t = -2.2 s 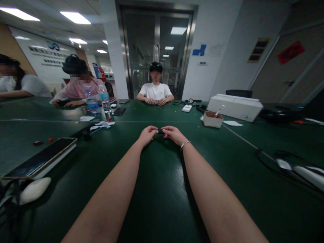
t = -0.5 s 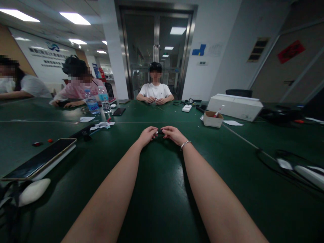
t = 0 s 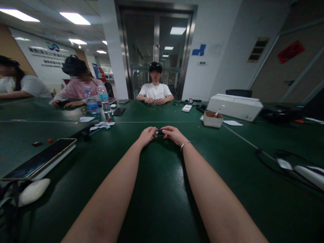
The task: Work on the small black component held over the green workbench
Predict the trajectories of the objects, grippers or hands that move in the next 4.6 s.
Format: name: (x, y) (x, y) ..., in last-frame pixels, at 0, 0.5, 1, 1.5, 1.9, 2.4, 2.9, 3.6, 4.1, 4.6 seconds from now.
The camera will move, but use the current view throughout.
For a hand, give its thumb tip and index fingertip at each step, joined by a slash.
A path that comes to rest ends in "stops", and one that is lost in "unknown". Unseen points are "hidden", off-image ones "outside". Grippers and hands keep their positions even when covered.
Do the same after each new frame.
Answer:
right hand: (162, 131)/(161, 129) (162, 131)/(161, 129) (162, 130)/(162, 130) (160, 134)/(160, 125) (161, 134)/(161, 124) (162, 130)/(161, 127) (163, 130)/(164, 123) (163, 131)/(163, 126) (162, 129)/(161, 128) (162, 130)/(160, 129)

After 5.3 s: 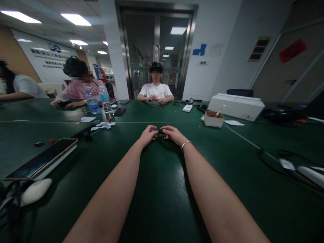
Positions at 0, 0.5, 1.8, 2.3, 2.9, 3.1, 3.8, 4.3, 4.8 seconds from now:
left hand: (158, 130)/(157, 129) (159, 130)/(157, 131) (159, 131)/(157, 130) (154, 126)/(154, 131) (156, 127)/(155, 133) (155, 128)/(155, 135) (154, 127)/(155, 137) (155, 127)/(155, 137) (157, 128)/(157, 135)

